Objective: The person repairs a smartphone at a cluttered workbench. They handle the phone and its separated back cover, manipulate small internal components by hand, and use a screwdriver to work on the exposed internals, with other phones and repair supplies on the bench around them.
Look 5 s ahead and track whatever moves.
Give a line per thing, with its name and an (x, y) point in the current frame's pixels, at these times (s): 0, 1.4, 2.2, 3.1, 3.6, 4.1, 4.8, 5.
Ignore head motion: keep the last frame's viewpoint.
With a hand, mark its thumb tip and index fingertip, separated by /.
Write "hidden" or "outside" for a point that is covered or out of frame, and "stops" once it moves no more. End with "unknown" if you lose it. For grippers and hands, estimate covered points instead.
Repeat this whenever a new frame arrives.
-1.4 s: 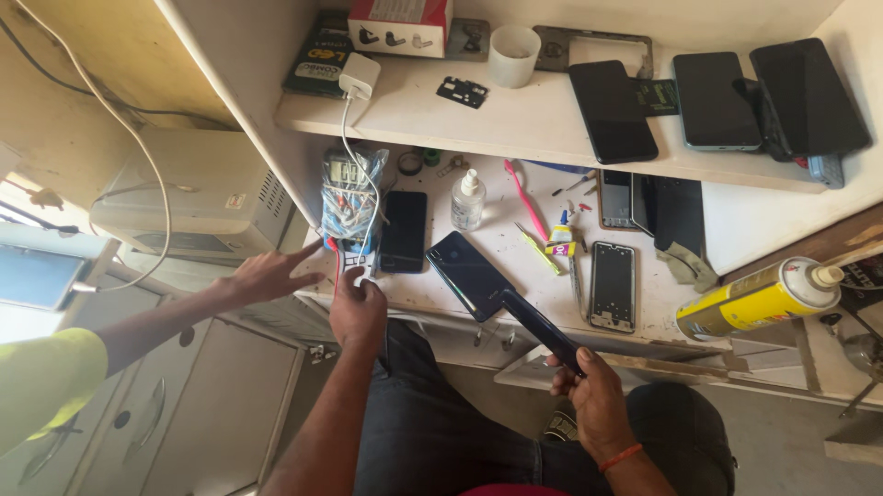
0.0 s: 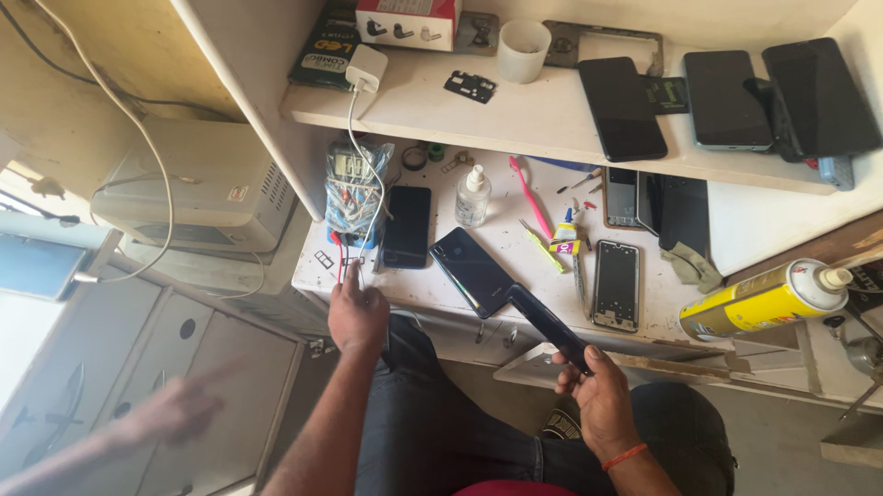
dark blue phone body with exposed frame: (549, 328) (552, 328) (564, 318) (573, 298) (574, 297) (565, 299) (557, 303) (557, 302)
small black SIM tray: (356, 260) hidden hidden hidden hidden hidden (416, 272) (412, 270)
left hand: (370, 289)/(355, 262) (364, 270)/(351, 290) (402, 283)/(402, 280) (564, 282)/(544, 271) (561, 283)/(548, 263) (544, 281)/(534, 270) (415, 274)/(405, 274) (427, 288)/(401, 294)
right hand: (594, 351)/(569, 347) (597, 352)/(571, 346) (613, 347)/(581, 341) (607, 357)/(592, 312) (604, 356)/(591, 313) (594, 357)/(583, 316) (592, 351)/(578, 323) (594, 348)/(580, 320)

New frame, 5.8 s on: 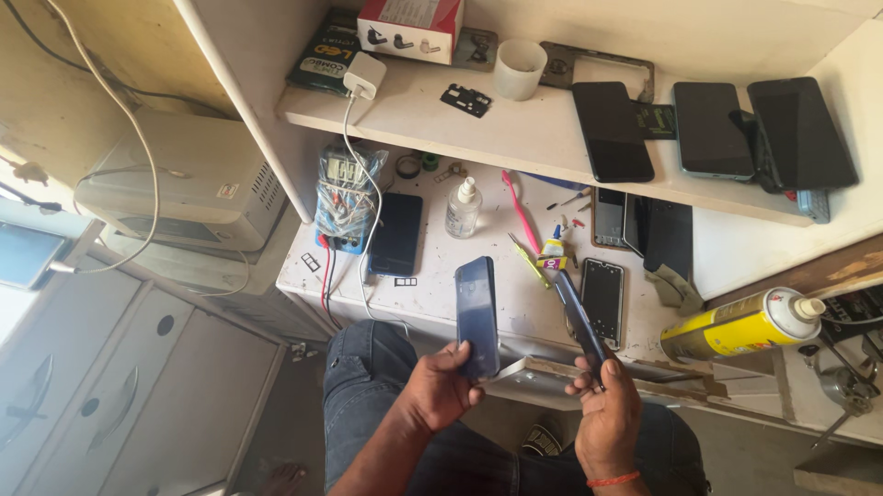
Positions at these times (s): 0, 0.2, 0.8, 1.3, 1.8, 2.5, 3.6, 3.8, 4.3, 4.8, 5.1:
dark blue phone body with exposed frame: (579, 324) (580, 325) (576, 325) (573, 324) (565, 325) (538, 338) (545, 340) (545, 339) (548, 339) stops
dark blue Vivo phone: (476, 317) (476, 324) (468, 305) (464, 287) stops
small black SIM tray: (310, 262) (310, 262) (310, 262) (310, 262) hidden hidden hidden hidden hidden (508, 320) hidden
left hand: (464, 343)/(474, 345) (453, 348)/(463, 363) (466, 323)/(461, 325) (326, 286)/(302, 260) (293, 301)/(307, 276) (478, 318)/(472, 301) (519, 340)/(507, 335) (519, 338)/(506, 333) (520, 335)/(498, 325) (512, 333)/(497, 311) (479, 314)/(470, 294)
right hand: (615, 367)/(593, 351) (616, 368)/(597, 351) (611, 370)/(593, 352) (610, 369)/(591, 353) (600, 369)/(581, 352) (596, 383)/(560, 358) (599, 393)/(575, 348) (600, 391)/(575, 349) (604, 394)/(578, 349) (605, 391)/(577, 353) (608, 386)/(580, 352)

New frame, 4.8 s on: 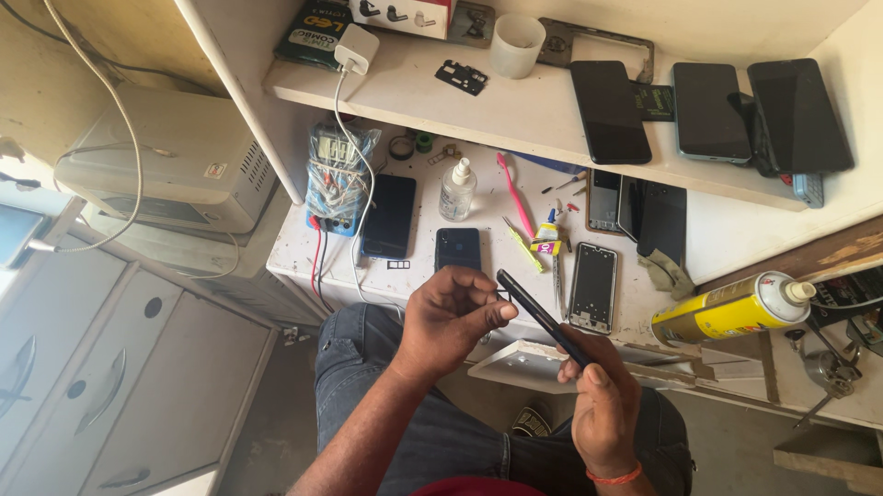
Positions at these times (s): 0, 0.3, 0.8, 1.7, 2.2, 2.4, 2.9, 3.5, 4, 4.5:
dark blue phone body with exposed frame: (544, 318) (547, 316) (543, 314) (549, 314) (557, 313) (572, 314) (553, 307) stops
small black SIM tray: (397, 263) (397, 263) (397, 263) (401, 263) (410, 280) (420, 280) (450, 282) (504, 285) (497, 279) (499, 280)
small black SIM tray: (502, 295) hidden hidden (315, 243) stops
left hand: (506, 309)/(491, 287) (472, 291)/(464, 272) (297, 254)/(290, 254) (417, 295)/(398, 267) (401, 300)/(400, 273) (400, 294)/(399, 288) (476, 286)/(478, 287) (493, 301)/(490, 308) (485, 290)/(485, 285) (488, 292)/(487, 270)
right hand: (598, 366)/(571, 330) (601, 362)/(574, 330) (593, 359)/(569, 328) (600, 360)/(575, 328) (612, 358)/(582, 331) (629, 345)/(584, 334) (609, 351)/(578, 328) (599, 361)/(587, 321) stops

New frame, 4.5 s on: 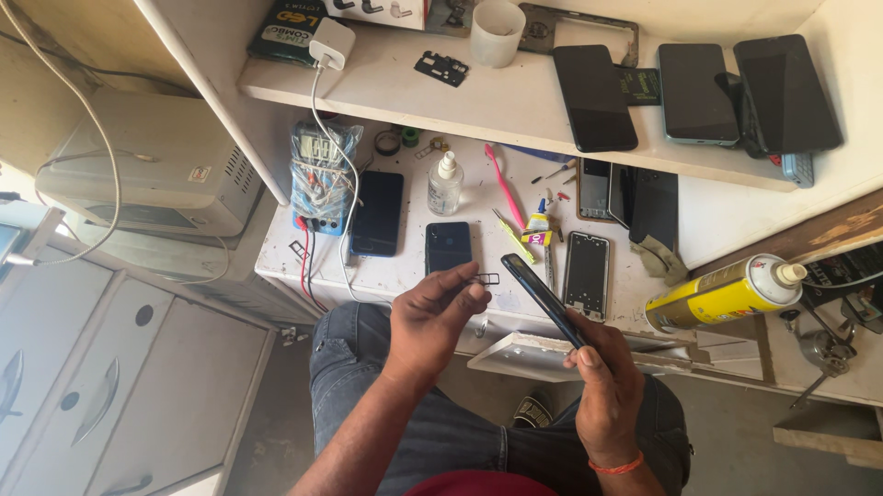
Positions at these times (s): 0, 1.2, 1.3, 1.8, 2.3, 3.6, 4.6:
left hand: (478, 290)/(477, 267) (492, 288)/(486, 269) (487, 284)/(488, 276) (485, 281)/(486, 294) (485, 285)/(486, 299) (477, 282)/(474, 299) (478, 281)/(476, 297)
right hand: (589, 352)/(578, 316) (591, 350)/(577, 313) (592, 349)/(578, 312) (589, 350)/(580, 312) (585, 354)/(580, 314) (556, 364)/(577, 317) (545, 367)/(572, 318)

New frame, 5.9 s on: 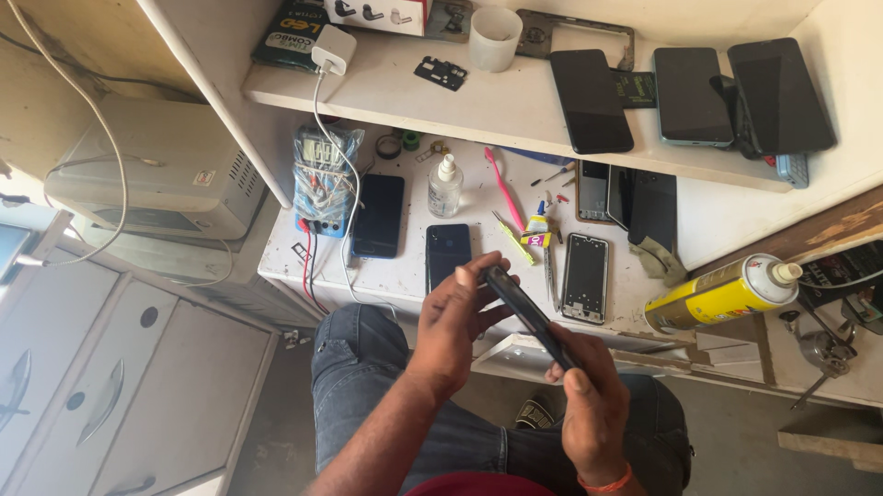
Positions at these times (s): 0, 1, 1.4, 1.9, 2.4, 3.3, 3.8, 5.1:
dark blue phone body with exposed frame: (531, 320) (531, 322) (525, 337) (514, 345) (591, 270) (574, 263) stops
bunch of pink and black phone covers with a cloth: (653, 219) (653, 219) (653, 219) (653, 219) (653, 219) (653, 219) (643, 200) (659, 192)
left hand: (469, 274)/(498, 259) (501, 303)/(503, 261) (481, 286)/(486, 282) (469, 307)/(473, 315) (464, 319)/(479, 327) (429, 246)/(422, 264) stops
right hand: (577, 369)/(559, 325) (577, 376)/(561, 328) (575, 345)/(533, 358) (531, 366)/(530, 355) (580, 296)/(586, 268) (630, 222)/(648, 203) (623, 224)/(666, 212) (643, 223)/(673, 201)

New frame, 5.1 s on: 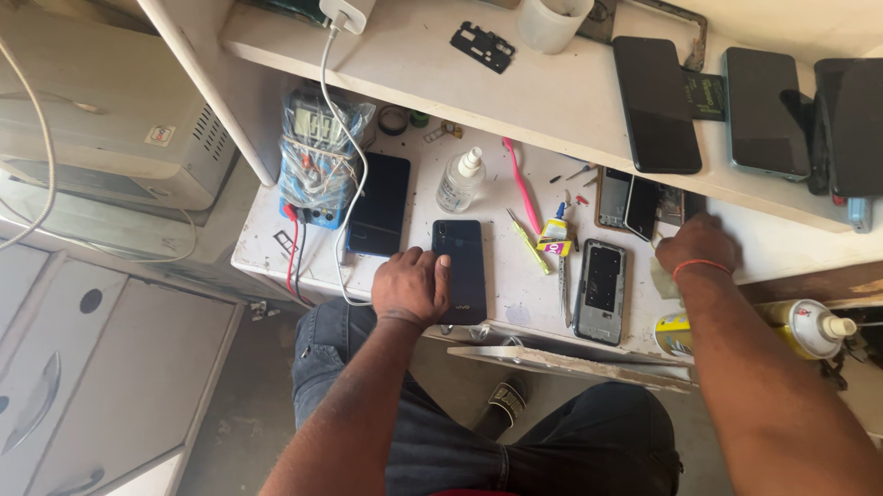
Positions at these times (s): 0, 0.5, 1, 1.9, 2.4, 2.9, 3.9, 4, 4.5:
bunch of pink and black phone covers with a cloth: (693, 214) (692, 213) (700, 224) (530, 236) (518, 239) stops
black phone screen panel: (643, 208) (643, 208) (643, 208) (643, 208) (643, 208) (649, 202) (672, 214) (666, 204) (617, 206)
right hand: (666, 242)/(701, 222) (677, 225)/(695, 234) (705, 205)/(702, 231) (537, 250)/(532, 255) (592, 224)/(612, 218) (627, 211)/(654, 207) (701, 207)/(672, 204) (664, 202)/(666, 190) (634, 206)/(659, 187)

